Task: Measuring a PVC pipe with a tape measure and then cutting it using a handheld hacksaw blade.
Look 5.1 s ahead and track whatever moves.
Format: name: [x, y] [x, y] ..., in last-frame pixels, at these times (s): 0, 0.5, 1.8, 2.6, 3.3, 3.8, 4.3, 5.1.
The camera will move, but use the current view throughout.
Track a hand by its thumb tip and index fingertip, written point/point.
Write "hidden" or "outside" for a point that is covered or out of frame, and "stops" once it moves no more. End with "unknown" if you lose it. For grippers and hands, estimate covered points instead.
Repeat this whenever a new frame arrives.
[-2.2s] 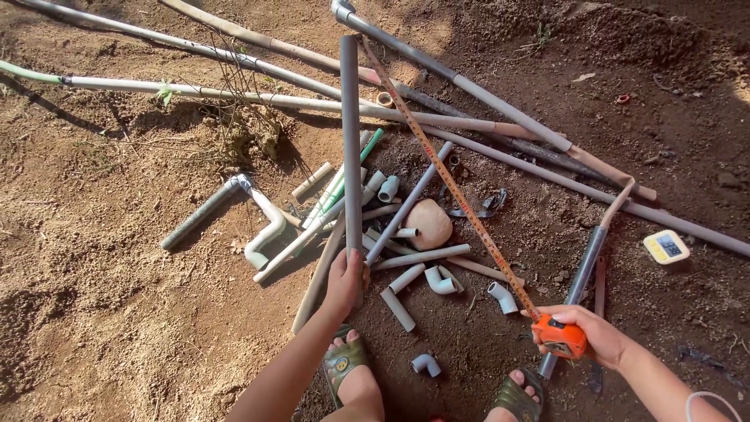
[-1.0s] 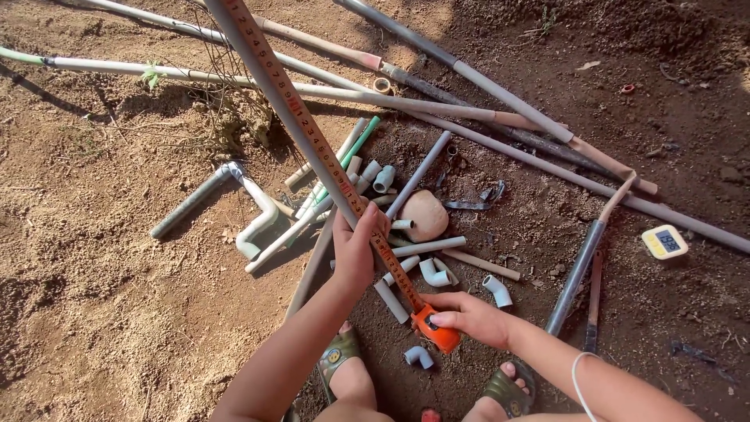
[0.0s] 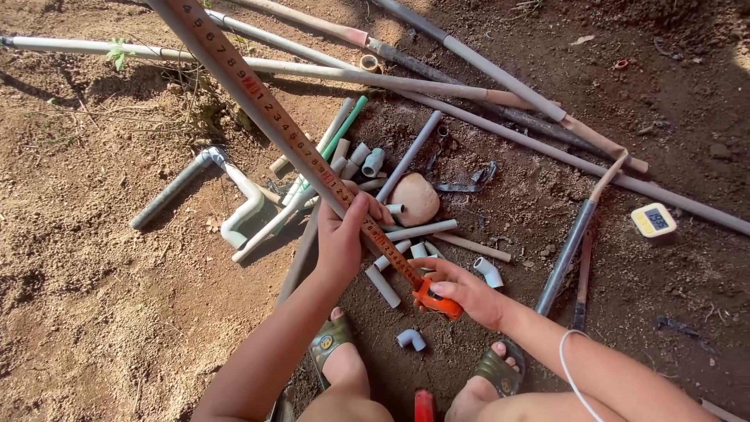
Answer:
orange tape measure: [437, 299] [438, 298] [438, 287] [433, 289] [440, 295] [477, 290] [498, 287] [502, 315]
medium-length grey PVC pipe: [272, 123] [280, 131] [296, 119] [325, 116] [354, 115] [341, 174] [350, 185] [340, 187]
left hand: [359, 195]/[357, 193] [363, 197]/[359, 194] [376, 210]/[374, 210] [396, 221]/[395, 230] [417, 237]/[408, 236] [361, 257]/[353, 255] [344, 263]/[329, 256] [324, 259]/[328, 271]
right hand: [436, 284]/[414, 263] [437, 282]/[416, 263] [438, 278]/[412, 251] [435, 274]/[412, 257] [435, 279]/[421, 260] [475, 264]/[454, 254] [500, 259]/[478, 259] [508, 290]/[492, 292]

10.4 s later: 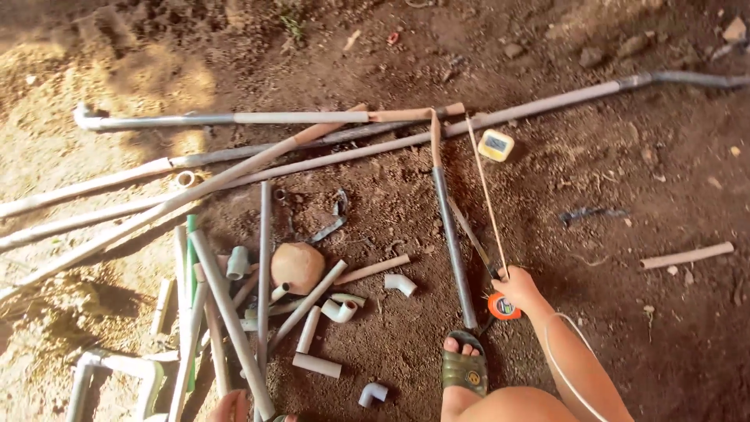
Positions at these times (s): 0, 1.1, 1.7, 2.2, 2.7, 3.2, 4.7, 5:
orange tape measure: [504, 306] [421, 375] [430, 373] [435, 369] [428, 375] [423, 368] [441, 372] [440, 374]
hacksaw blade with black taped handle: [473, 239] [325, 341] [324, 335] [325, 335] [325, 331] [327, 303] [282, 293] [266, 290]
left hand: [247, 401]/[243, 395] [342, 332]/[351, 325] [330, 326]/[335, 316] [325, 321]/[335, 320] [327, 317]/[336, 317] [353, 326]/[360, 332] [297, 306]/[301, 306] [305, 311]/[310, 302]
right hand: [495, 284]/[500, 278] [391, 372]/[383, 355] [392, 371]/[409, 361] [406, 367]/[383, 347] [400, 366]/[400, 362] [394, 360]/[402, 358] [403, 349]/[405, 375] [402, 351]/[404, 377]

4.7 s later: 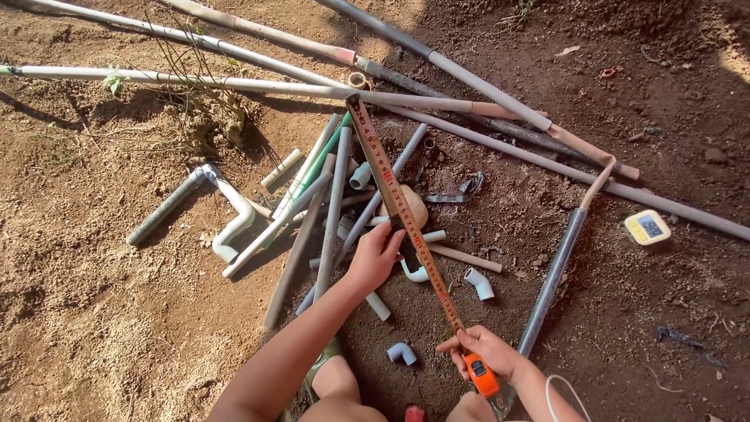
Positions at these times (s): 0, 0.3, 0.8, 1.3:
left hand: [401, 236]/[403, 239] [412, 246]/[419, 241] [415, 244]/[420, 243] [412, 238]/[425, 233]

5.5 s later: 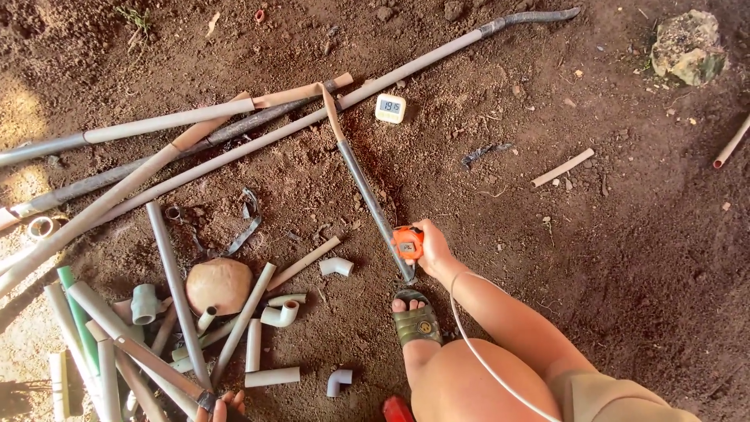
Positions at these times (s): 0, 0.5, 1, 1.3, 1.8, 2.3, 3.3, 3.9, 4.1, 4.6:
orange tape measure: [408, 243] [440, 223] [439, 212] [445, 222] stops
hacksaw blade with black taped handle: hidden hidden [160, 399] [163, 410] [189, 407] [198, 396] [298, 320] [336, 252] [346, 258] [333, 273]
right hand: [413, 221]/[400, 230] [438, 203]/[444, 214] [429, 226]/[437, 217] [390, 255]/[391, 239] [365, 276]/[364, 261] [373, 281]/[369, 264] [304, 414]/[295, 405] [372, 287]/[363, 286] [372, 286]/[372, 285] [368, 300]/[368, 301]

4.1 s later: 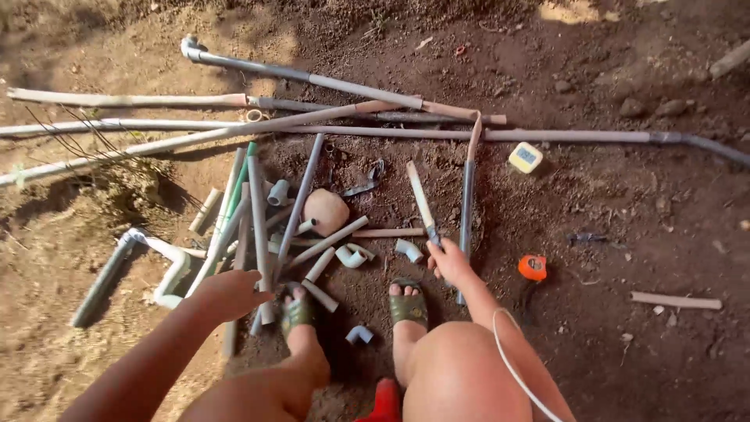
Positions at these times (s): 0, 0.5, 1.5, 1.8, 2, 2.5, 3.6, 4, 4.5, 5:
hacksaw blade with black taped handle: [424, 211] [407, 220] [434, 216] [420, 210] [417, 212] [349, 173] [322, 187] [323, 187] [350, 205] [347, 206]
short pale PVC pipe piece: [305, 226] [305, 226] [315, 225] [321, 236] [321, 235] [328, 202] stops
left hand: [268, 294]/[256, 277] [299, 278]/[285, 277] [296, 231]/[295, 223] [301, 229]/[301, 221] [303, 223]/[301, 220] [318, 204]/[312, 203] [320, 202]/[313, 204] [319, 207]/[313, 200] [314, 211]/[314, 204] [317, 210]/[314, 211]
right hand: [430, 243]/[431, 247] [420, 254]/[420, 258] [438, 254]/[434, 251] [422, 247]/[418, 245] [419, 249]/[415, 247] [371, 201]/[378, 203] [346, 207]/[351, 210] [349, 208]/[355, 211] [369, 227]/[376, 228] [370, 227]/[375, 229]

